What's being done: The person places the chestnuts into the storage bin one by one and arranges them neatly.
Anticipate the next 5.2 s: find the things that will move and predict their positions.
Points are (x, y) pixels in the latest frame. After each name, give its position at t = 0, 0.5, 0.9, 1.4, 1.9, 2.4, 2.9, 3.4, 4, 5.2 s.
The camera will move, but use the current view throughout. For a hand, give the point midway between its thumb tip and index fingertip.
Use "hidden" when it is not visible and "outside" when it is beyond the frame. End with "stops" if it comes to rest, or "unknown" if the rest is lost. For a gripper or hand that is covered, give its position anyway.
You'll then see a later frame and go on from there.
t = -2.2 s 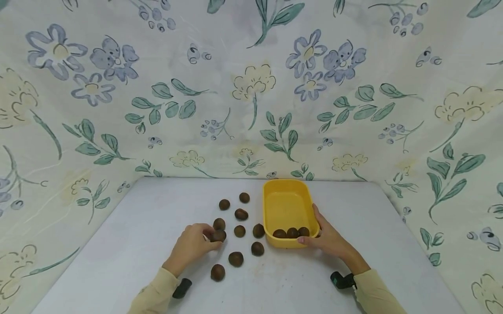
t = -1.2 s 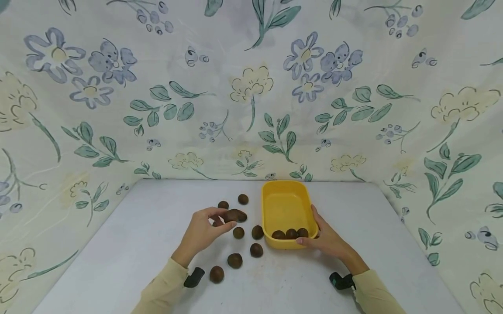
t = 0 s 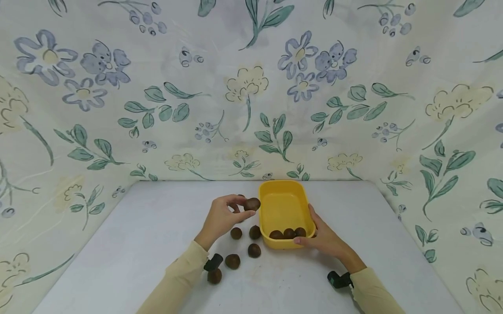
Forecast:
brown chestnut: (252, 204) (262, 209) (269, 214) (272, 220) (276, 225) (279, 228) stops
left hand: (239, 206) (248, 210) (255, 215) (259, 220) (262, 223) (264, 226) (258, 206) (218, 199) (196, 213) (204, 226)

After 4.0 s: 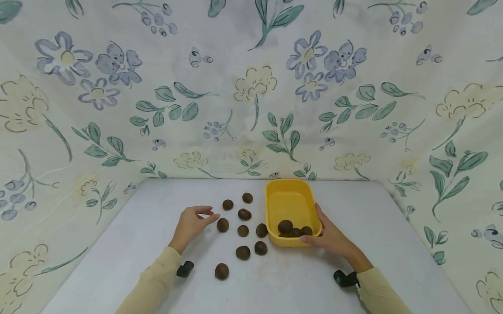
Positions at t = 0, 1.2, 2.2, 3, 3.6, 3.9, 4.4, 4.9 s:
brown chestnut: (222, 225) (223, 224) (232, 215) (244, 209) (257, 209) (264, 211) (273, 217) (277, 223)
left hand: (204, 210) (212, 224) (220, 216) (232, 210) (245, 209) (251, 211) (261, 216) (265, 223)

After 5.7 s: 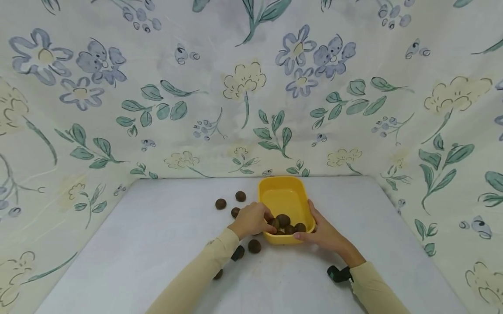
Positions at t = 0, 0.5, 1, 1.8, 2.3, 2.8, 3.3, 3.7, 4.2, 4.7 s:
left hand: (262, 224) (263, 225) (264, 225) (247, 210) (224, 216) (208, 233) (204, 252) (205, 265) (205, 272) (207, 267)

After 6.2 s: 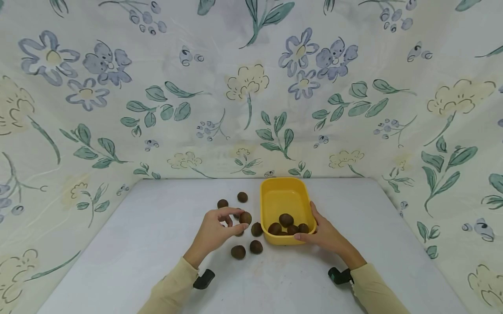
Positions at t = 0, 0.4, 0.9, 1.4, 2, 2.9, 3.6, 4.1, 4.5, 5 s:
brown chestnut: (245, 218) (251, 210) (261, 206) (268, 208) (269, 212) (274, 215) (278, 218) stops
left hand: (234, 218) (240, 210) (248, 206) (255, 207) (257, 211) (262, 215) (266, 217) (266, 218) (267, 214) (252, 203)

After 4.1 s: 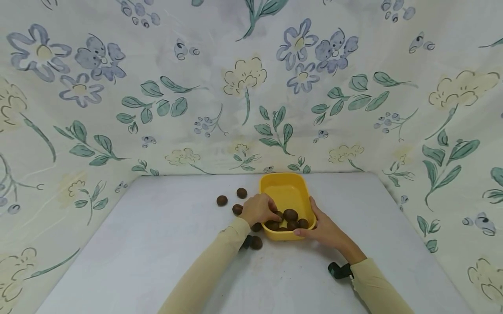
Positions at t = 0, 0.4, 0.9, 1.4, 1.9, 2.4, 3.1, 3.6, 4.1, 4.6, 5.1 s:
brown chestnut: (222, 201) (222, 201) (222, 201) (222, 201) (222, 201) (222, 201) (222, 199) (222, 200) (225, 199) (237, 196) (246, 198)
left hand: (266, 215) (267, 210) (250, 200) (230, 207) (214, 206) (206, 200) (210, 200) (210, 201) (213, 199) (224, 197) (234, 198)

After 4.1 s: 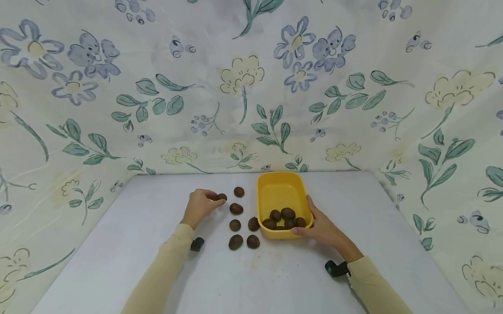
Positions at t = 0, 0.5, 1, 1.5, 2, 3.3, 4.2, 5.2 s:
brown chestnut: (222, 198) (234, 196) (243, 197) (257, 199) (267, 207) (269, 213) (274, 216) (274, 215)
left hand: (210, 198) (221, 196) (231, 197) (244, 200) (255, 206) (257, 215) (257, 209) (220, 215)

